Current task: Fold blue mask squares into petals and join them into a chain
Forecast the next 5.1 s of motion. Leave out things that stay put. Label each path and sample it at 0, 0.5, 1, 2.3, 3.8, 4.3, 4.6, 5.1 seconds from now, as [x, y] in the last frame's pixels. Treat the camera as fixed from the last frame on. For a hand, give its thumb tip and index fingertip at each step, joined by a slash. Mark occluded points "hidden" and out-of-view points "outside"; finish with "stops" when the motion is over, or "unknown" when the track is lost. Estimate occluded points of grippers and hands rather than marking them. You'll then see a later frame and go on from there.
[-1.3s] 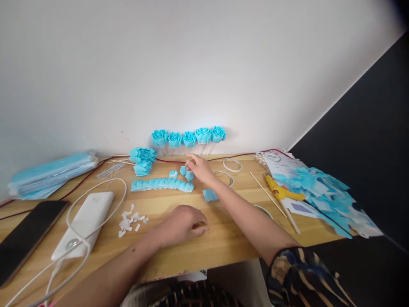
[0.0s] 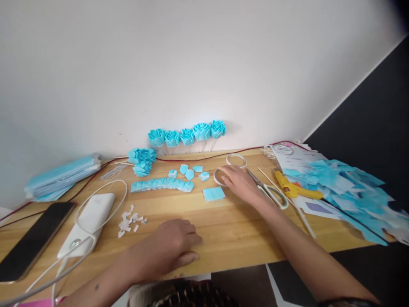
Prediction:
chain of blue petals: [162, 184] [166, 183] [170, 189] [156, 183] stops
blue and white mask square: [214, 194] [214, 194] [214, 194] [214, 194] [214, 195] [216, 182] [200, 192] [193, 195]
left hand: [199, 256]/[195, 255] [165, 184]/[171, 180] [171, 188]/[175, 183] [204, 233]/[198, 236] [204, 236]/[202, 237] [195, 210]/[199, 209] [186, 191]/[191, 194] [186, 191]/[191, 187]
right hand: [226, 176]/[219, 169] [200, 193]/[195, 186] [212, 177]/[207, 175] [193, 167]/[182, 161] [214, 190]/[216, 192] [218, 177]/[214, 169] [202, 187]/[195, 174] [193, 185]/[186, 175]

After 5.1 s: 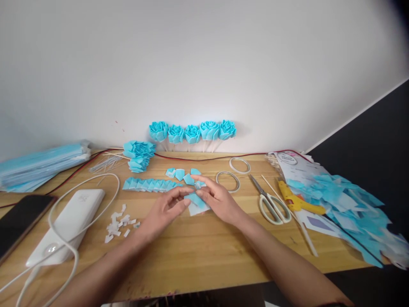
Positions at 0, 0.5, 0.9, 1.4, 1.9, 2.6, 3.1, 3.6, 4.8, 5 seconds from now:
blue and white mask square: [197, 203] [193, 197] [193, 205] [193, 204] [193, 211] [178, 190] [184, 190] [187, 188] [186, 194] [175, 229]
left hand: [190, 198]/[193, 193] [186, 192]/[182, 204] [187, 196]/[182, 206] [193, 204]/[192, 202] [192, 205]/[188, 212] [181, 187]/[183, 193] [184, 191]/[186, 200] [186, 194]/[185, 197] [177, 199]/[171, 205] [161, 222]/[156, 231]
right hand: [196, 192]/[189, 178] [209, 186]/[193, 176] [197, 201]/[190, 181] [197, 197]/[192, 179] [197, 200]/[191, 181] [194, 201]/[185, 199] [197, 196]/[196, 196] [200, 193]/[198, 181] [200, 198]/[194, 183] [214, 201]/[204, 186]

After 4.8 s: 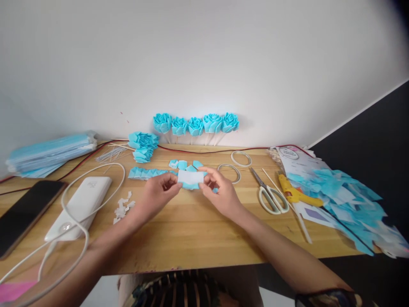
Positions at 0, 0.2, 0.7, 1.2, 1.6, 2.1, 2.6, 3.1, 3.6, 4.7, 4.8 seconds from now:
blue and white mask square: [190, 179] [180, 210] [183, 218] stops
blue and white mask square: [215, 190] [215, 190] [215, 190] [215, 190] [219, 194] [215, 196] [204, 182] [198, 184] stops
left hand: [181, 186]/[176, 192] [166, 208]/[161, 215] [167, 202]/[167, 194] [170, 202]/[172, 194] [194, 200]/[198, 193] [204, 190]/[201, 197] [202, 189]/[203, 191] [197, 184]/[197, 189] [199, 189]/[200, 196] [200, 186]/[196, 188] [197, 184]/[195, 188]
right hand: [202, 186]/[197, 172] [216, 189]/[207, 175] [236, 180]/[228, 176] [223, 187]/[216, 183] [218, 194]/[217, 192] [215, 191]/[208, 179] [208, 188]/[203, 183] [204, 188]/[197, 186] [207, 188]/[202, 189] [209, 188]/[204, 192] [210, 186]/[206, 190]

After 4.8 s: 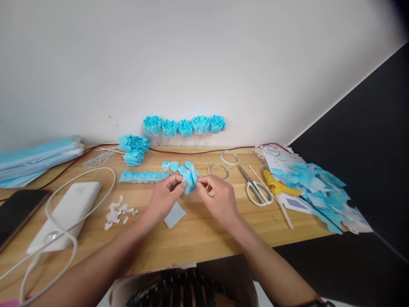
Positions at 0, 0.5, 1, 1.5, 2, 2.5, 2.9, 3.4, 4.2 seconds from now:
blue and white mask square: [193, 178] [205, 169] [221, 166] [222, 186] [227, 189] [224, 190] [208, 202] stops
blue and white mask square: hidden [183, 181] [185, 183] [189, 186] [189, 188] [190, 188] [190, 188] [192, 187] [213, 192]
blue and white mask square: [188, 180] [186, 172] [189, 174] [192, 177] [192, 177] [193, 178] [194, 178] [207, 177] [244, 178]
left hand: [188, 182]/[186, 186] [183, 175]/[180, 180] [183, 177]/[180, 181] [187, 178]/[182, 186] [187, 179]/[182, 189] [187, 180]/[182, 189] [188, 180]/[183, 189] [192, 183]/[186, 192] [207, 181]/[212, 174]
right hand: [200, 183]/[197, 187] [211, 174]/[209, 179] [226, 171]/[226, 173] [228, 184]/[221, 181] [233, 178]/[226, 175] [233, 186]/[232, 186] [215, 198]/[214, 187] [215, 179]/[214, 167] [252, 182]/[251, 169]

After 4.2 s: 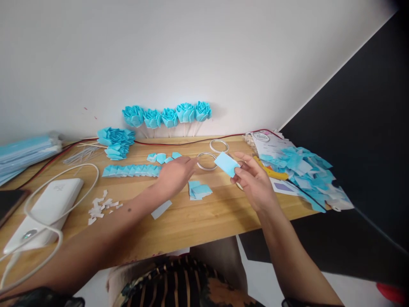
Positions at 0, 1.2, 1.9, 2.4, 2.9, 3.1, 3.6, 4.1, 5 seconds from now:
blue and white mask square: [227, 165] [170, 176] [165, 172] [160, 171] [168, 179] [169, 178] [166, 174] [165, 180] [173, 172]
left hand: [192, 170]/[198, 163] [164, 174]/[163, 181] [161, 171]/[156, 177] [153, 164]/[154, 173] [163, 175]/[163, 178] [161, 172]/[164, 174] [165, 173]/[164, 160] [162, 178]/[166, 161] [167, 177]/[166, 161]
right hand: [235, 168]/[234, 155] [177, 173]/[172, 162] [175, 170]/[175, 170] [178, 170]/[174, 171] [176, 174]/[169, 162] [177, 175]/[168, 164] [177, 173]/[171, 162] [167, 189]/[165, 158] [180, 166]/[177, 157]

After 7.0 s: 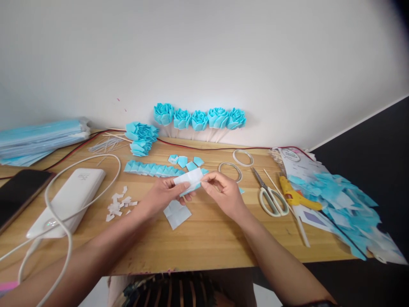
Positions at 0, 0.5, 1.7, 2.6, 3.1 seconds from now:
blue and white mask square: [189, 182] [192, 179] [198, 180] [200, 190] [210, 203]
left hand: [192, 182]/[194, 189] [193, 187]/[187, 191] [191, 183]/[188, 178] [187, 187]/[189, 172] [185, 184]/[189, 172]
right hand: [202, 183]/[202, 184] [204, 182]/[203, 169] [202, 189]/[197, 167] [209, 200]/[201, 178] [217, 215]/[210, 191]

